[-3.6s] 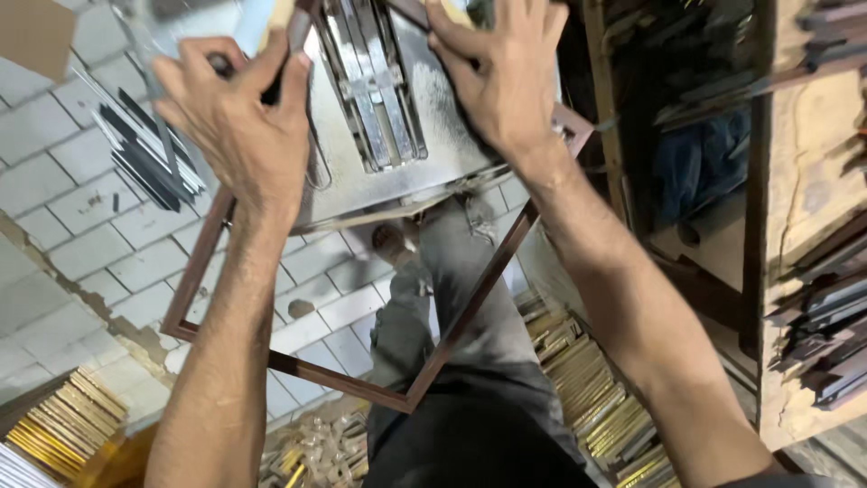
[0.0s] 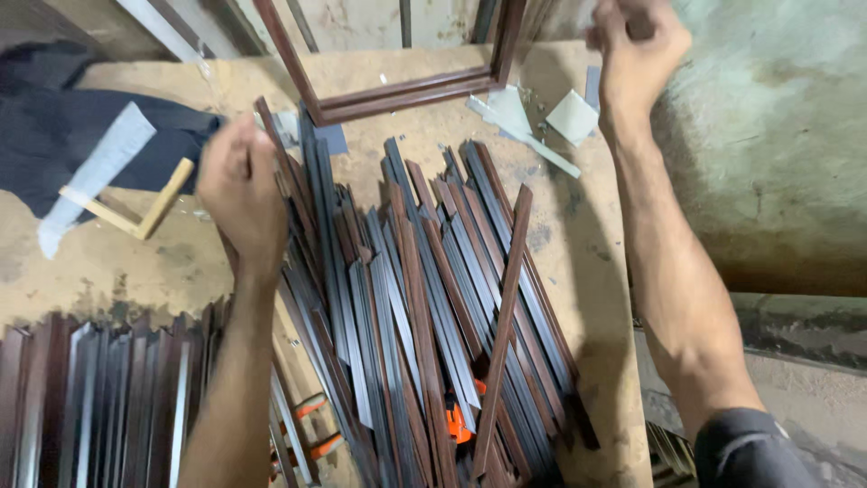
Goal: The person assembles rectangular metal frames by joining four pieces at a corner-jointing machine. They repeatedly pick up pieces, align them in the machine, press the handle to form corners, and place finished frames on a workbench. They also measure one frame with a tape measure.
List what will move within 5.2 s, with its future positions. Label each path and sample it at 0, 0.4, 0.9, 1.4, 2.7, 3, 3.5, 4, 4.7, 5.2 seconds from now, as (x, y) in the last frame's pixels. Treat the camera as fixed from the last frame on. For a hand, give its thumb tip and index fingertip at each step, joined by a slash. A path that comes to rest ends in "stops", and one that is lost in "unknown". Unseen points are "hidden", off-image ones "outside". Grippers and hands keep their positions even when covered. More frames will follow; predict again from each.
short brown frame strip: (503, 332) (503, 332) (503, 332) (495, 345) (270, 438) (332, 438) (424, 372) (400, 416) outside outside
left hand: (258, 137)/(248, 119) outside outside outside outside outside/(364, 470) (386, 482)/(361, 442) outside outside outside
right hand: outside (636, 294)/(622, 285) (633, 446)/(618, 425) (509, 341)/(481, 331) unknown

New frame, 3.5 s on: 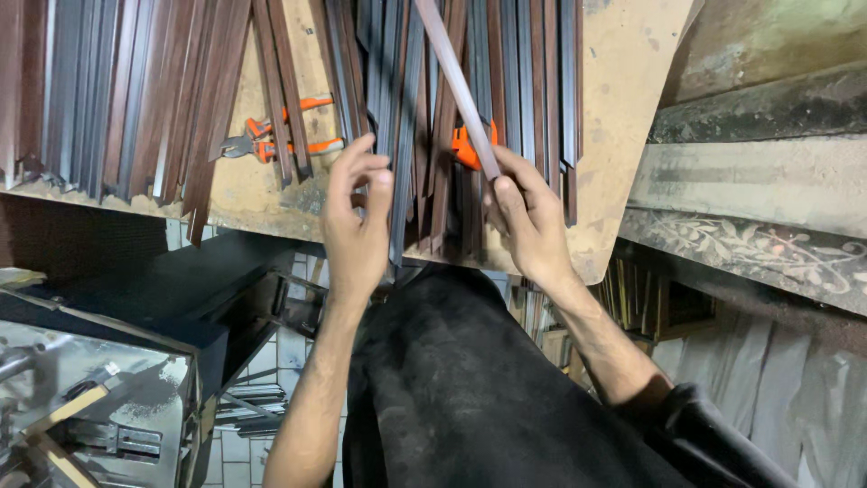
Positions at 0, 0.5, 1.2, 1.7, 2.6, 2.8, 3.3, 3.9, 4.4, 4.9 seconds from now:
short brown frame strip: (451, 68) (422, 88) (287, 239) (359, 159) (118, 210) (112, 193) (100, 188) (164, 268) (186, 433) outside
long brown frame strip: hidden hidden hidden hidden hidden (550, 37) (571, 31) (368, 59) (204, 327) (129, 423)
left hand: (385, 177)/(367, 139) (371, 190)/(352, 153) (318, 227)/(296, 197) (263, 230)/(236, 202) (220, 245)/(211, 237) (209, 263)/(226, 240) (221, 289)/(216, 282) (243, 349)/(237, 343) (254, 435)/(265, 424) outside
right hand: (496, 187)/(486, 154) (474, 187)/(471, 140) (436, 117)/(434, 84) (533, 83)/(525, 82) (515, 119)/(543, 88) (525, 107)/(548, 82) (572, 73)/(579, 54) (382, 99)/(390, 66) (203, 340)/(187, 299) (233, 429)/(202, 436)

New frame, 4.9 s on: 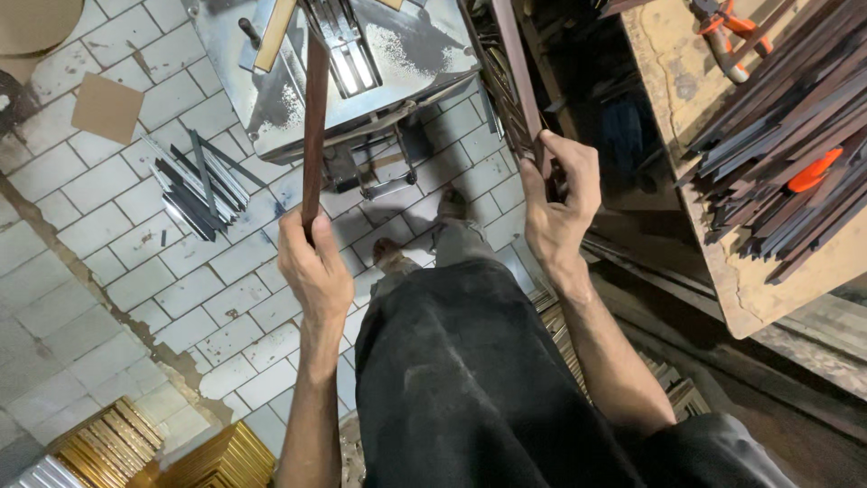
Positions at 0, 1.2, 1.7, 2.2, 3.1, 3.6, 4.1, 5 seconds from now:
short brown frame strip: (314, 129) (288, 127) (289, 96) (283, 98) (284, 107) stops
long brown frame strip: (518, 68) (497, 128) (457, 71) (455, 57) (455, 62) stops
left hand: (324, 216)/(317, 212) (271, 181)/(255, 164) (279, 131)/(265, 102) (280, 122)/(262, 99) (286, 103)/(264, 89) (282, 103)/(265, 90) (284, 102)/(269, 83) (299, 68)/(293, 65)
right hand: (527, 161)/(548, 135) (480, 137)/(468, 108) (445, 71)/(436, 43) (430, 44)/(422, 23) (420, 42)/(416, 24) (419, 43)/(415, 25) (417, 47)/(414, 32) (407, 41)/(389, 26)

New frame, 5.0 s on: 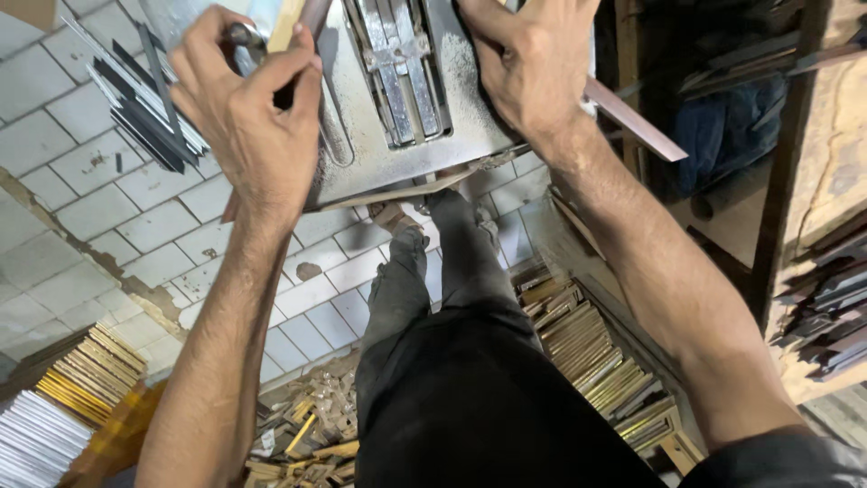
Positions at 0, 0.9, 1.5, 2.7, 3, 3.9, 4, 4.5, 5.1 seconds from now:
short brown frame strip: (287, 79) (298, 101) (318, 44) outside hidden hidden hidden hidden hidden
long brown frame strip: (542, 54) (547, 86) (508, 57) outside stops
left hand: (320, 60)/(311, 54) (324, 85)/(322, 77) (320, 102)/(295, 53) (694, 36)/(686, 20) outside (780, 86)/(749, 82) (740, 142)/(719, 137) (834, 19)/outside outside
right hand: (489, 25)/outside (485, 48)/outside (624, 183)/(611, 126) outside (850, 302)/(857, 310) outside outside outside outside

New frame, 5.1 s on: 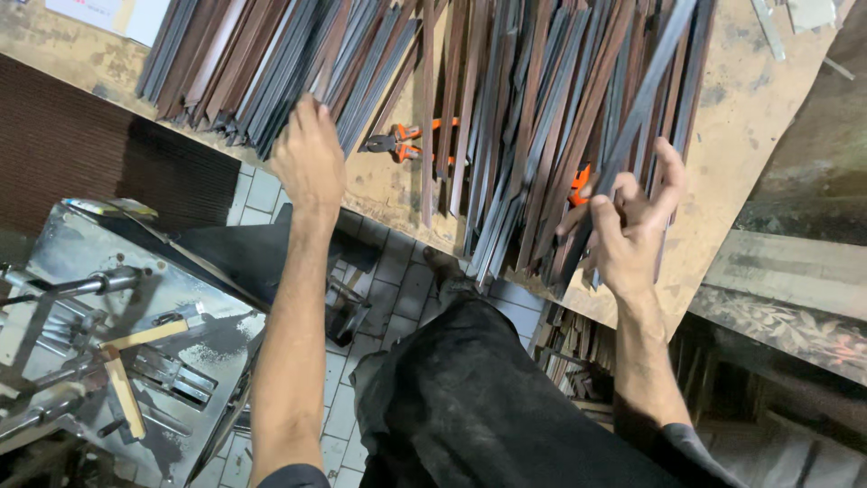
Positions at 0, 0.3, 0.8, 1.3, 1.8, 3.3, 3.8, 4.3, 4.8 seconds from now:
long brown strip with dark grey underside: (630, 129) (488, 142) (366, 245) (284, 401) (286, 358) (237, 315) (215, 316) (221, 313) (228, 307)
short brown frame strip: (329, 54) (325, 148) (175, 330) (202, 454) (246, 427) (164, 419) (154, 420) stops
left hand: (324, 112)/(311, 104) (328, 212)/(339, 195) (243, 367)/(219, 357) outside/(239, 475) (270, 450)/(271, 453) (176, 412)/(152, 405) (164, 399)/(141, 401) (157, 380)/(133, 383) (156, 376)/(130, 382)
right hand: (598, 201)/(640, 148) (499, 204)/(503, 162) (390, 268)/(345, 248) (271, 408)/(285, 397) (295, 381)/(292, 348) (225, 321)/(202, 316) (200, 321)/(179, 323) (199, 319)/(181, 315) (208, 313)/(186, 309)

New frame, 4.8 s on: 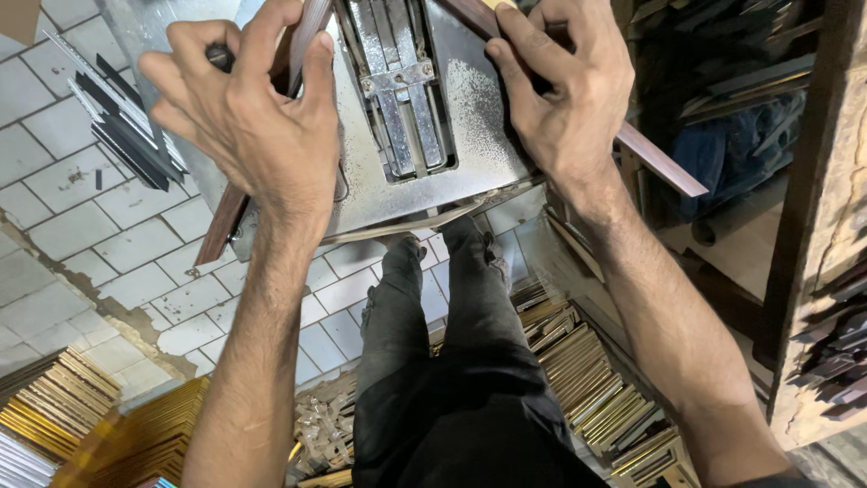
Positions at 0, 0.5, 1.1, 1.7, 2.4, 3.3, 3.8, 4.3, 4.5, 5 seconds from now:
short brown frame strip: hidden hidden hidden hidden hidden hidden hidden hidden (508, 63) (510, 35)
long brown frame strip: hidden hidden hidden hidden hidden hidden hidden hidden (536, 328) (514, 304)
long brown strip with dark grey underside: (555, 79) (554, 77) (556, 74) (552, 87) (548, 150) (346, 52) (259, 92) (228, 162) (257, 165) (244, 138)
short brown frame strip: (267, 119) (266, 114) (269, 101) (275, 122) (362, 140) (301, 299) (281, 349) (293, 419) (305, 398) (305, 389)
left hand: (324, 45)/(295, 10) (326, 37)/(296, 5) (325, 32)/(298, 8) (333, 58)/(300, 33) (352, 140)/(320, 94) (268, 133)/(229, 100) (181, 229)/(134, 219) (187, 322)/(166, 287) (205, 295)/(200, 251) (205, 269)/(197, 223)
right hand: (495, 45)/(505, 8) (481, 40)/outside (463, 23)/outside (461, 51)/(467, 16) (621, 229)/(629, 191) outside unknown

